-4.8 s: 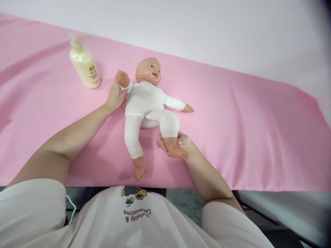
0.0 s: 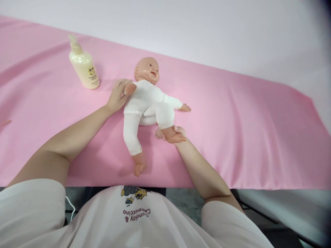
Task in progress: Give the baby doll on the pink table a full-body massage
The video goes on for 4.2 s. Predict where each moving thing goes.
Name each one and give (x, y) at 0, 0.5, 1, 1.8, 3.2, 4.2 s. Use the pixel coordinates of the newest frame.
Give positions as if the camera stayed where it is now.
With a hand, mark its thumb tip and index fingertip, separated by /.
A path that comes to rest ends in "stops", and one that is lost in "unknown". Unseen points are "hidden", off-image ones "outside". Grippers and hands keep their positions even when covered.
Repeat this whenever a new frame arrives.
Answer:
left hand: (131, 93)/(132, 83) (123, 85)/(117, 77) (125, 88)/(124, 77) (135, 97)/(138, 91) (130, 92)/(131, 82) (124, 85)/(121, 83)
right hand: (175, 128)/(160, 130) (168, 161)/(150, 153) (191, 161)/(164, 156) (167, 122)/(157, 125) (180, 136)/(160, 131) (169, 149)/(152, 147)

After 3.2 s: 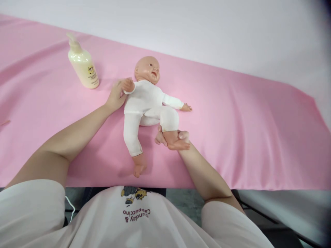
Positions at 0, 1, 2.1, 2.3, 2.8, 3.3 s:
left hand: (130, 92)/(132, 81) (124, 84)/(121, 82) (122, 87)/(117, 81) (123, 89)/(120, 87) (122, 94)/(117, 92) (120, 107)/(118, 97)
right hand: (181, 137)/(160, 132) (170, 149)/(152, 147) (159, 139)/(150, 130) (163, 143)/(153, 136) (168, 112)/(164, 111) (179, 109)/(176, 107)

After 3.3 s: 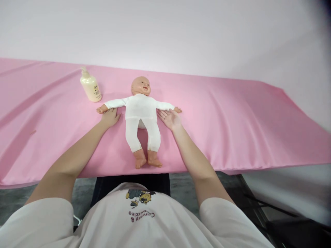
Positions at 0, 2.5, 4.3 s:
left hand: (121, 114)/(118, 107) (121, 136)/(135, 146) (130, 131)/(139, 138)
right hand: (168, 109)/(165, 109) (162, 101)/(162, 95) (162, 101)/(162, 96)

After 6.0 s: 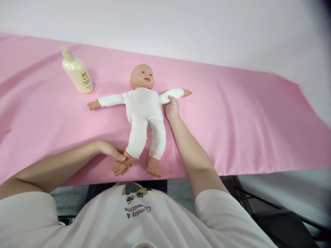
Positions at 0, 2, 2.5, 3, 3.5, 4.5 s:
right hand: (168, 95)/(167, 92) (160, 98)/(160, 89) (152, 104)/(149, 96) (167, 95)/(167, 88) (166, 95)/(164, 88) (161, 98)/(160, 91)

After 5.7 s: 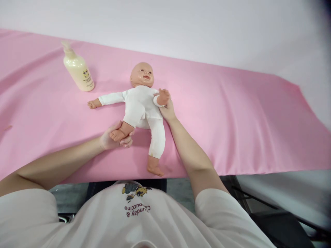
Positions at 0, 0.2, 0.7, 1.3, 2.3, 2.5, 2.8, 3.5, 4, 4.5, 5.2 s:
left hand: (124, 118)/(129, 136) (125, 117)/(130, 135) (119, 141)/(127, 152) (125, 138)/(135, 149) (126, 149)/(136, 158) (122, 167)/(128, 173) (125, 164)/(129, 173) (128, 127)/(139, 139) (125, 160)/(133, 166) (128, 137)/(138, 147) (121, 160)/(134, 163)
right hand: (154, 102)/(154, 95) (152, 103)/(149, 99) (162, 95)/(163, 89) (166, 94)/(166, 89) (156, 99)/(158, 90) (166, 96)/(165, 93) (165, 94)/(166, 95) (150, 103)/(149, 99) (163, 95)/(164, 95) (156, 99)/(158, 94) (151, 101)/(152, 95)

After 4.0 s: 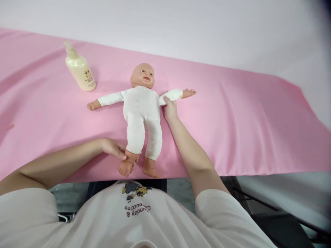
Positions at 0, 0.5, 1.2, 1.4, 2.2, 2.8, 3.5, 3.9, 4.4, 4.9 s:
left hand: (126, 160)/(134, 166) (129, 137)/(139, 146) (122, 160)/(135, 163) (117, 168)/(128, 172) (124, 125)/(131, 141) (122, 142)/(132, 153) (123, 119)/(130, 140) (123, 115)/(132, 136) (122, 154)/(132, 162) (125, 133)/(135, 146)
right hand: (164, 95)/(165, 95) (157, 99)/(160, 94) (152, 101)/(153, 95) (156, 98)/(159, 94) unknown

